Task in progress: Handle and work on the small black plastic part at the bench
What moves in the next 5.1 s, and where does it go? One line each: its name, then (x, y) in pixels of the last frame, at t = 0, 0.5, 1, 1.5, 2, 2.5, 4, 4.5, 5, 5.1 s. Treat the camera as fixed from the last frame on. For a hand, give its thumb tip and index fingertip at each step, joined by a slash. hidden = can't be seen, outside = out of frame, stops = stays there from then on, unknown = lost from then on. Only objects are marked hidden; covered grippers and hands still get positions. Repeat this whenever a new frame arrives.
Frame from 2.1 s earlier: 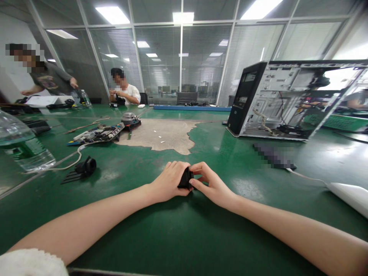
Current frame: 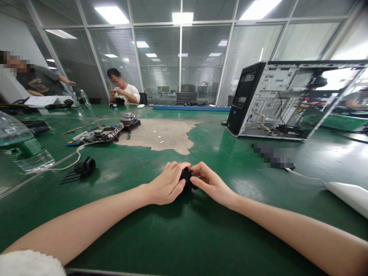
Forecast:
left hand: (185, 181)/(192, 167) (186, 190)/(189, 170) (187, 192)/(192, 166) (188, 192)/(192, 164) (189, 190)/(190, 164) (189, 190)/(191, 165) (188, 188)/(189, 163) (180, 185)/(191, 163) (180, 190)/(190, 164) (180, 190)/(189, 163)
right hand: (191, 178)/(191, 173) (192, 190)/(192, 176) (191, 189)/(192, 175) (191, 186)/(190, 173) (191, 182)/(191, 173) (191, 184)/(190, 172) (186, 182)/(190, 172) (188, 181)/(190, 172) (189, 187)/(189, 175) (189, 185)/(189, 175)

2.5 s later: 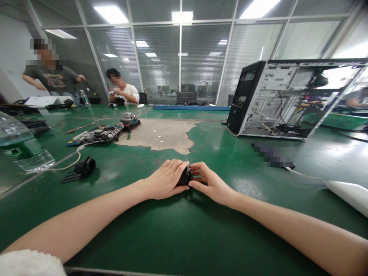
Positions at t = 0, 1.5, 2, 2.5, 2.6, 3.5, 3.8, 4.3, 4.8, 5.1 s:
left hand: (189, 189)/(190, 165) (188, 188)/(189, 162) (180, 185)/(190, 163) (180, 190)/(189, 163) (180, 190)/(189, 162) (185, 187)/(186, 170) (189, 193)/(187, 171) (190, 190)/(189, 161) stops

